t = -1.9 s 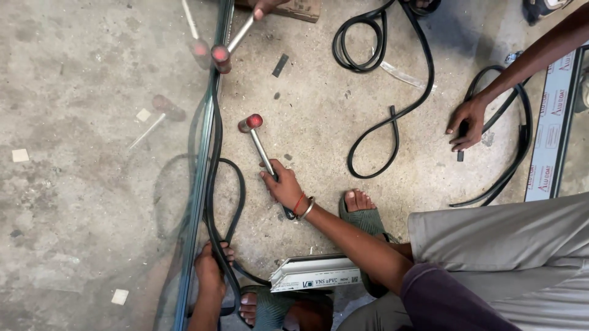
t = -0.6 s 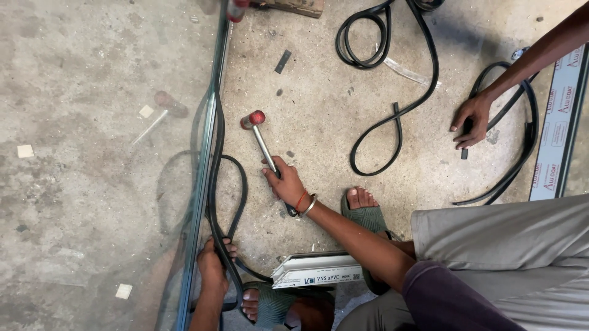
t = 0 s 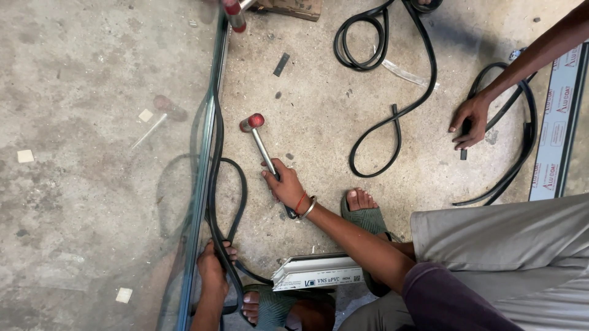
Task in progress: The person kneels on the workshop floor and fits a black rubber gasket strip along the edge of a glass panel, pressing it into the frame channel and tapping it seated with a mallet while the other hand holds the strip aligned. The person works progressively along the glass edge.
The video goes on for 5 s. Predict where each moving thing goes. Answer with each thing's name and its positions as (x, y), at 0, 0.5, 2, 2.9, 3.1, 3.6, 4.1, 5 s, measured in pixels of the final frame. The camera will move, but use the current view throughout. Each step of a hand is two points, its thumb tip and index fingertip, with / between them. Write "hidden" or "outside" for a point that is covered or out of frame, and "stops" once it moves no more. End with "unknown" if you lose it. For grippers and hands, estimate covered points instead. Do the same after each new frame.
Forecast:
small red-headed mallet with black grip: (268, 162) (267, 162) (260, 168) (263, 157) (262, 156) (258, 148) (260, 162) (274, 167)
long black rubber gasket strip: (220, 248) (220, 249) (218, 248) (222, 266) (220, 266) (221, 269) (218, 275) (315, 240)
left hand: (212, 240)/(228, 243) (211, 242)/(228, 244) (210, 239)/(226, 239) (223, 268)/(231, 276) (223, 271)/(230, 277) (225, 273)/(233, 281) (221, 280)/(230, 288) (320, 259)/(311, 248)
right hand: (263, 173)/(262, 166) (262, 173)/(260, 167) (254, 178)/(253, 173) (263, 161)/(257, 149) (262, 158)/(257, 145) (262, 149)/(258, 136) (261, 158)/(255, 153) (268, 168)/(263, 164)

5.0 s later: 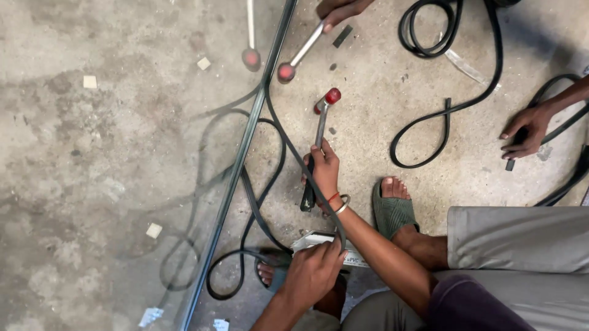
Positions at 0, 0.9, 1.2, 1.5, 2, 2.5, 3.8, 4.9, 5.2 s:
small red-headed mallet with black grip: (318, 147) (314, 148) (334, 142) (328, 142) (326, 140) (323, 139) (325, 143) (316, 151) (301, 174)
long black rubber gasket strip: (341, 234) (285, 189) (260, 188) (251, 192) (250, 193) (253, 192) (248, 200) (249, 204) (238, 215)
left hand: (342, 255)/(335, 241) (293, 192)/(286, 180) (262, 175)/(273, 175) (240, 179)/(258, 180) (238, 179)/(255, 180) (247, 180)/(258, 181) (238, 184)/(249, 192) (238, 189)/(250, 194) (236, 203)/(247, 209)
right hand: (313, 146)/(309, 140) (311, 147)/(307, 146) (329, 140)/(327, 131) (323, 142)/(323, 130) (320, 141)/(320, 128) (318, 141)/(318, 129) (320, 141)/(313, 148) (318, 149)/(301, 161) (310, 172)/(294, 194)

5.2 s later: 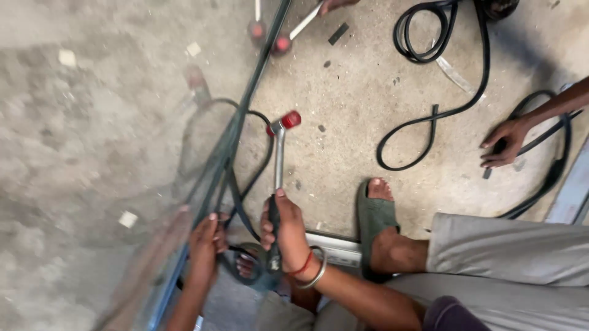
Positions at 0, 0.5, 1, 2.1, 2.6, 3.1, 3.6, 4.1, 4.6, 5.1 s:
small red-headed mallet with black grip: (279, 187) (265, 146) (276, 169) (276, 149) (260, 163) (282, 158) (266, 141) (265, 166) (262, 190) (263, 199)
long black rubber gasket strip: (216, 225) (209, 243) (223, 235) (222, 230) (216, 230) (222, 232) (219, 230) (219, 236) (205, 218) (226, 211)
left hand: (214, 213)/(227, 219) (199, 234)/(217, 232) (214, 227)/(228, 222) (210, 221)/(225, 213) (210, 226)/(224, 218) (211, 227)/(226, 217) (210, 231)/(225, 221) (208, 227)/(222, 216) (213, 221)/(207, 209) (260, 186)/(237, 153)
right hand: (287, 185)/(272, 207) (275, 157)/(265, 179) (277, 167)/(271, 188) (276, 152)/(272, 179) (274, 165)/(272, 189) (275, 157)/(269, 183) (275, 147)/(267, 175) (268, 169)/(265, 195) (268, 196)/(272, 215) (267, 203)/(270, 220)

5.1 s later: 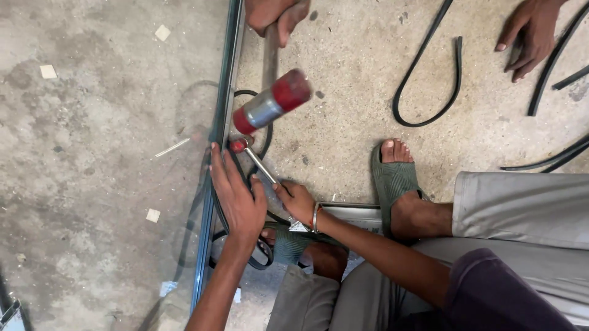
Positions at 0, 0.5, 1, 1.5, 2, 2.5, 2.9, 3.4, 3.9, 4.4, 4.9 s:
small red-headed mallet with black grip: (271, 179) (275, 172) (280, 150) (259, 131) (266, 116) (272, 112) (280, 105) (266, 109) (271, 115) (262, 132) (262, 125)
long black rubber gasket strip: (222, 211) (225, 205) (234, 180) (213, 223) (194, 206) (224, 231) (229, 252) (228, 268) (240, 241) (240, 232) (240, 233)
left hand: (255, 180)/(225, 151) (252, 196)/(227, 172) (238, 198)/(223, 166) (215, 229)/(229, 238) (197, 211)/(203, 224) (228, 224)/(240, 231) (244, 240)/(252, 244) (233, 263)/(241, 264) (240, 243)/(244, 233) (242, 237)/(243, 223) (243, 234)/(243, 219)
right hand: (274, 185)/(280, 198) (272, 173)/(271, 175) (279, 138)/(264, 151) (267, 123)/(243, 132) (266, 115)/(255, 142) (275, 103)/(264, 128) (286, 103)/(275, 129) (271, 109)/(262, 135) (269, 110)/(259, 135) (262, 133)/(253, 154) (263, 117)/(250, 137)

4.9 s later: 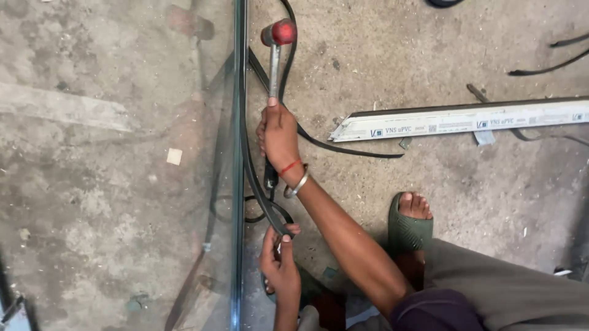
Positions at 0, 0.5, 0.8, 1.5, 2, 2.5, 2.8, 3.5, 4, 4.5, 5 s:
small red-headed mallet with black grip: (273, 103) (297, 59) (320, 85) (278, 37) outside outside outside outside outside outside outside
long black rubber gasket strip: (282, 230) (245, 222) (245, 198) (197, 123) (235, 222) stops
left hand: (286, 233)/(283, 217) (280, 223)/(252, 200) (286, 180)/(257, 150) (290, 23)/outside (333, 23)/outside (324, 57)/(302, 30) (322, 60)/(299, 34) (322, 55)/(299, 30) (325, 46)/(302, 18) (323, 49)/(302, 21) (314, 53)/(293, 24)
right hand: (272, 94)/(266, 121) (305, 71)/(307, 50) (349, 86)/(330, 60) (330, 9)/outside outside outside outside outside outside outside outside

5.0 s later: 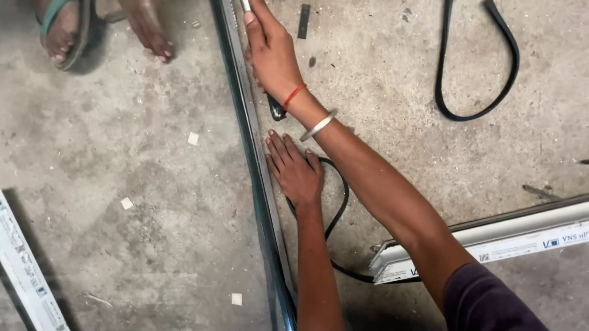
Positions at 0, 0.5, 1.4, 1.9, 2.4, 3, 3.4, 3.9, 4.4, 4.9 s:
small red-headed mallet with black grip: (250, 23) (271, 51) (252, 8) (252, 48) (350, 81) (354, 63) (373, 40) stops
left hand: (306, 151)/(283, 135) (306, 141)/(283, 129) (299, 142)/(274, 124) (298, 148)/(272, 130) (309, 209)/(282, 187) (303, 226)/(276, 213) (291, 202)/(263, 188) (295, 180)/(260, 153) (302, 145)/(269, 145) (274, 183)/(258, 168)
right hand: (249, 16)/outside (261, 46)/(262, 10) (248, 38)/outside (252, 63)/(246, 24) (375, 148)/(382, 137) (382, 142)/(384, 110) (363, 103)/(339, 58) (374, 19)/outside (356, 6)/outside outside

